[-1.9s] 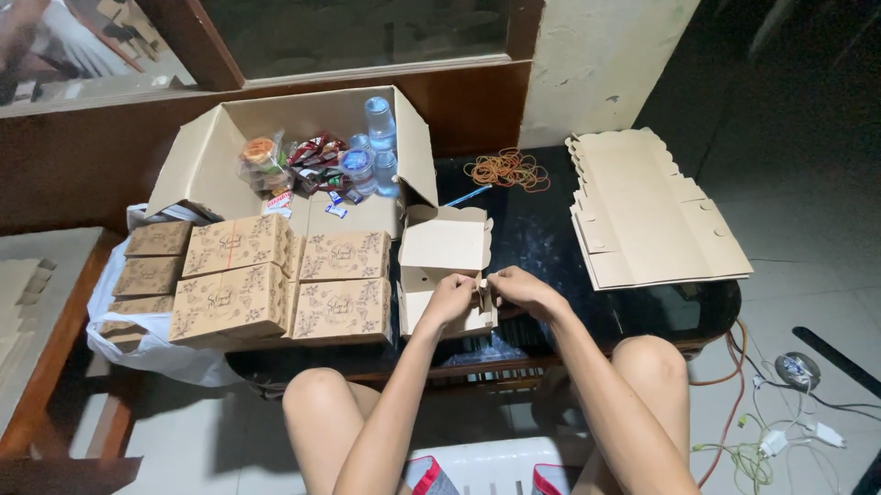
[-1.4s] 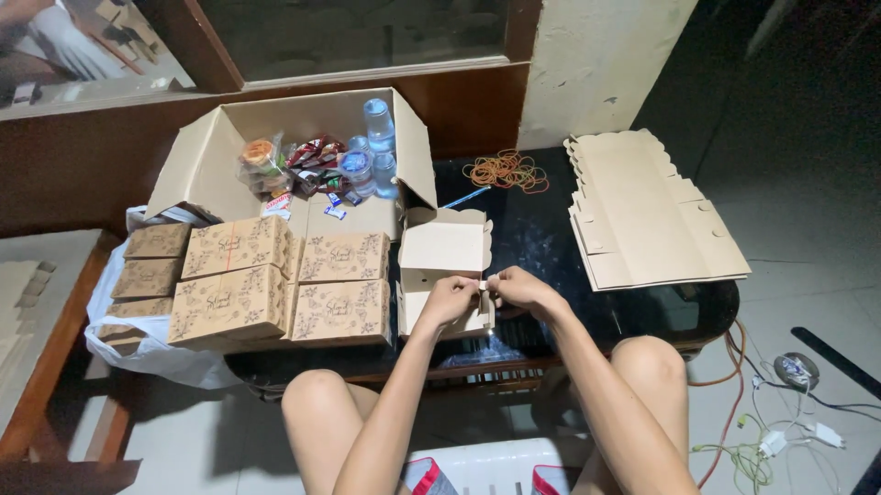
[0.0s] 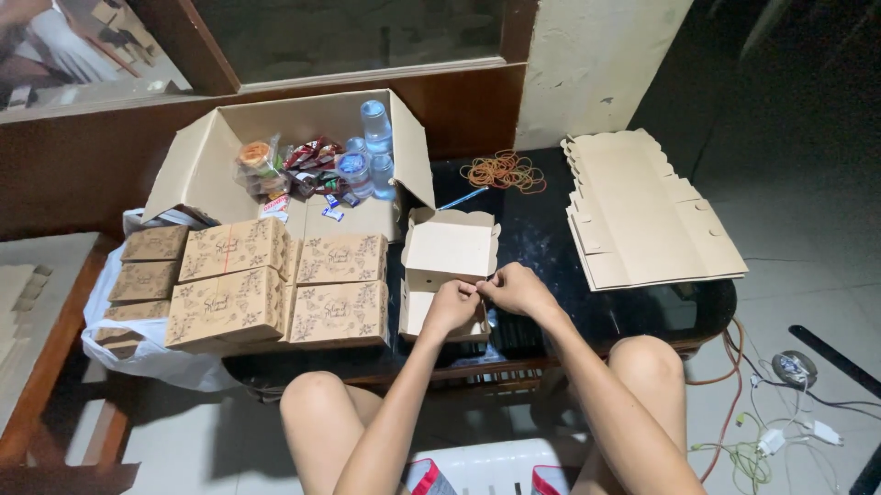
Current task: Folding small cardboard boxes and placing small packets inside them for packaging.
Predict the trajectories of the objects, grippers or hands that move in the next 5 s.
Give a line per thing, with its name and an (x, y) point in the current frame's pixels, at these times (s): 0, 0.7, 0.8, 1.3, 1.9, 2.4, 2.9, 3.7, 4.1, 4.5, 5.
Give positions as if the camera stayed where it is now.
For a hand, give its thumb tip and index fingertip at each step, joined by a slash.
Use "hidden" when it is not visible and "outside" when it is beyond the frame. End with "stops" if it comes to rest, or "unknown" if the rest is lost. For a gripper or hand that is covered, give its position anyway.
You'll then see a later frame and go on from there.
small folding cardboard box with scalloped lid: (449, 275) (481, 271) (490, 270) (491, 266) (505, 267) stops
left hand: (485, 295)/(480, 294) (454, 287)/(461, 276) (459, 286)/(459, 273) (462, 294)/(448, 273) (470, 294)/(461, 279) (465, 281)/(460, 278) (453, 287)/(455, 273) (461, 281)/(457, 269) stops
right hand: (482, 289)/(491, 300) (525, 274)/(537, 257) (533, 271)/(548, 249) (475, 284)/(482, 288) (460, 276)/(460, 288) (461, 284)/(465, 292) (464, 280)/(463, 284) (466, 275)/(461, 278) (466, 278)/(463, 281) stops

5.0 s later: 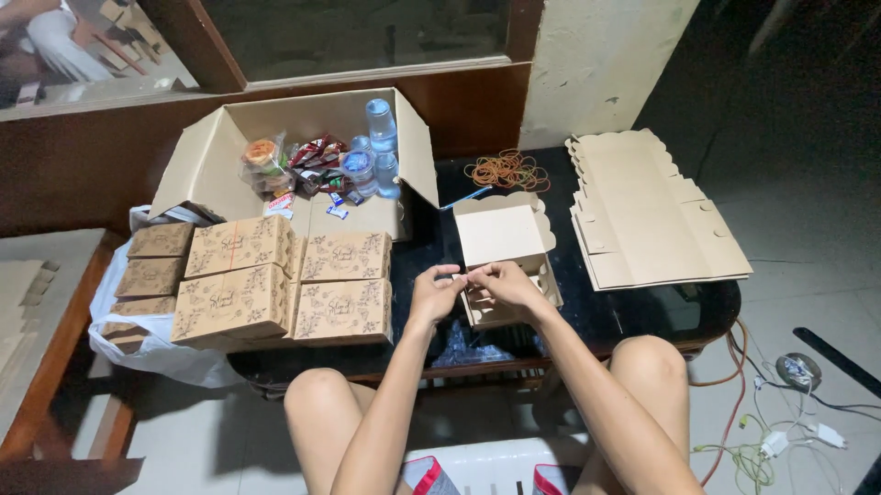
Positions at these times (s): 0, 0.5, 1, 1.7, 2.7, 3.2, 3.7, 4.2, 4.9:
left hand: (466, 281)/(459, 269) (457, 281)/(443, 268) (456, 285)/(450, 270) (458, 283)/(445, 269) (468, 281)/(458, 270) (474, 279)/(464, 270) (470, 276)/(463, 266) (460, 275)/(472, 270) (471, 308)/(474, 300)
right hand: (472, 278)/(472, 278) (469, 278)/(466, 282) (468, 275)/(467, 284) (468, 274)/(466, 285) (470, 280)/(472, 286) (473, 283)/(471, 288) (477, 299)/(475, 304) (491, 328)/(506, 310) (501, 308)/(499, 313)

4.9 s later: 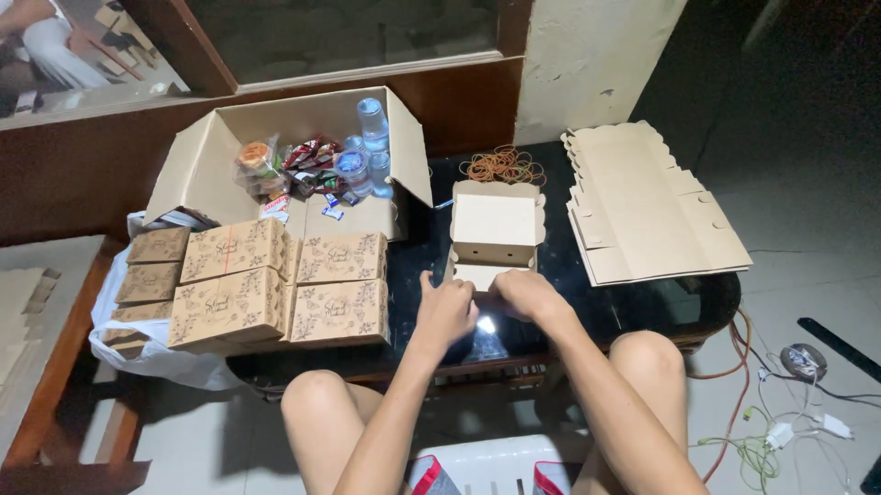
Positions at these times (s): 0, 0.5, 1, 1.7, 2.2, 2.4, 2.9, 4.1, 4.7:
small folding cardboard box with scalloped lid: (494, 249) (486, 246) (486, 242) (487, 230) (478, 239) (484, 242) (490, 238) (494, 249) (494, 249)
clear sealed water cup: (372, 115) (372, 115) (372, 115) (378, 131) (399, 103) (483, 170) (502, 242) (509, 271) (512, 269)
left hand: (469, 305)/(472, 297) (462, 304)/(471, 294) (471, 302)/(472, 301) (475, 297)/(477, 301) (475, 282)/(477, 276) (495, 286)/(495, 272) (485, 260)/(481, 239) (506, 306)/(503, 282) (509, 301)/(505, 284)
right hand: (499, 304)/(497, 309) (503, 306)/(488, 287) (422, 216)/(410, 199) (379, 139)/(371, 104) (391, 111)/(420, 100) (479, 168)/(498, 169) (493, 236)/(505, 218) (504, 261)/(511, 254) (503, 267)/(534, 233)

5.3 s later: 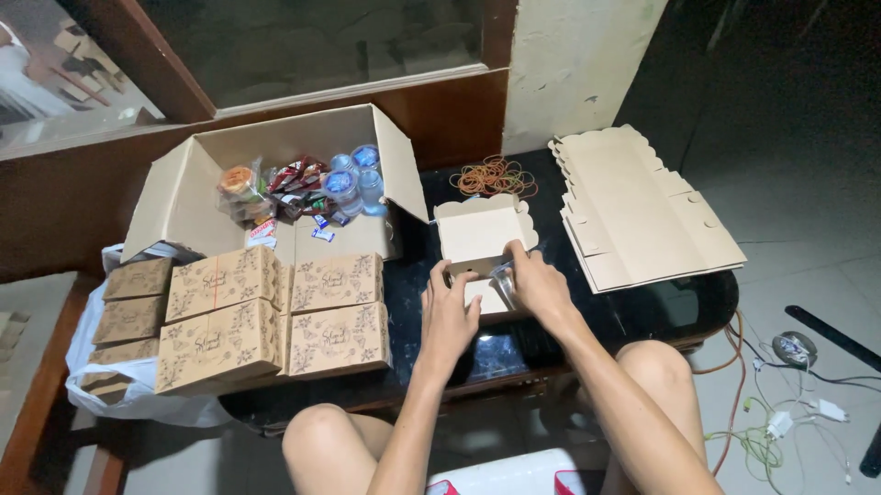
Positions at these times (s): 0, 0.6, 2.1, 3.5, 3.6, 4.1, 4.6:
small folding cardboard box with scalloped lid: (489, 261) (490, 264) (499, 256) (501, 246) (497, 253) stops
round orange pastry in clear wrapper: (237, 179) (237, 179) (237, 179) (370, 234) (410, 241) (454, 249) (466, 254)
left hand: (477, 301)/(474, 278) (479, 307)/(463, 289) (474, 314)/(467, 295) (448, 273)/(452, 270) (452, 274)/(458, 271) (451, 267)/(449, 250) (450, 265)/(441, 248)
right hand: (509, 273)/(509, 254) (510, 269)/(521, 265) (422, 262)/(415, 245) (405, 238)/(397, 202) (431, 246)/(407, 206) (475, 264)/(472, 232) (478, 266)/(486, 225)

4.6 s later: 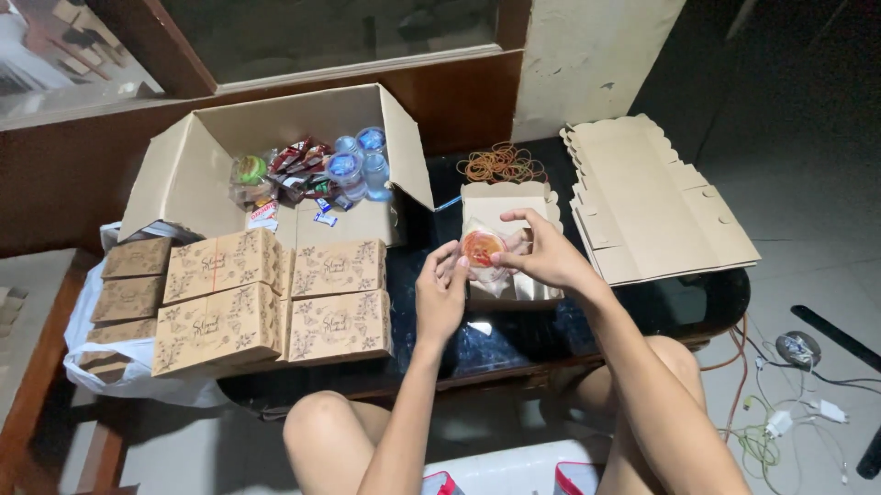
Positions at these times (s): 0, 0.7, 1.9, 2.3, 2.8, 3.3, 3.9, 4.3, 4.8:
round orange pastry in clear wrapper: (482, 249) (483, 273) (477, 274) (478, 278) (472, 282) (483, 288) stops
red snack packet: hidden hidden hidden hidden hidden (255, 159) (280, 158) (262, 120) (355, 91)
left hand: (463, 260)/(454, 241) (487, 280)/(472, 275) (472, 290)/(467, 275) (467, 291)/(465, 282) (468, 296)/(466, 280) (437, 294)/(446, 295) (414, 248)/(424, 251) (423, 276)/(434, 271) (547, 318)/(568, 328)
right hand: (493, 262)/(503, 218) (484, 280)/(481, 256) (472, 289)/(471, 259) (471, 294)/(473, 274) (470, 297)/(474, 274) (364, 226)/(364, 222) (309, 162)/(305, 153) (293, 120)/(292, 112) (385, 86)/(383, 85)

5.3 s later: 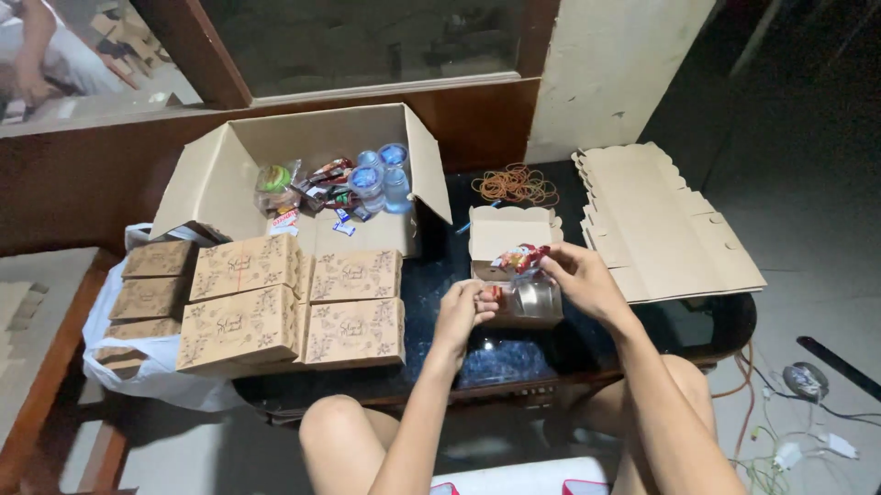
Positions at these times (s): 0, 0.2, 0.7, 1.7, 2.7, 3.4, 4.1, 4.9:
small folding cardboard box with scalloped lid: (516, 269) (516, 269) (516, 269) (525, 251) stops
red snack packet: (520, 258) (503, 275) (505, 271) (503, 272) (504, 273) stops
left hand: (481, 283)/(484, 284) (481, 268)/(481, 267) (488, 275)/(479, 272) (482, 296)/(487, 271) (477, 321)/(484, 286) (486, 319)/(482, 315) (454, 327)/(450, 318) (446, 321)/(441, 319)
right hand: (542, 260)/(529, 251) (526, 274)/(509, 262) (509, 271)/(520, 244) (515, 277)/(513, 261) (507, 289)/(512, 284) (505, 288)/(510, 284) (508, 287)/(511, 282) (501, 283)/(500, 272)

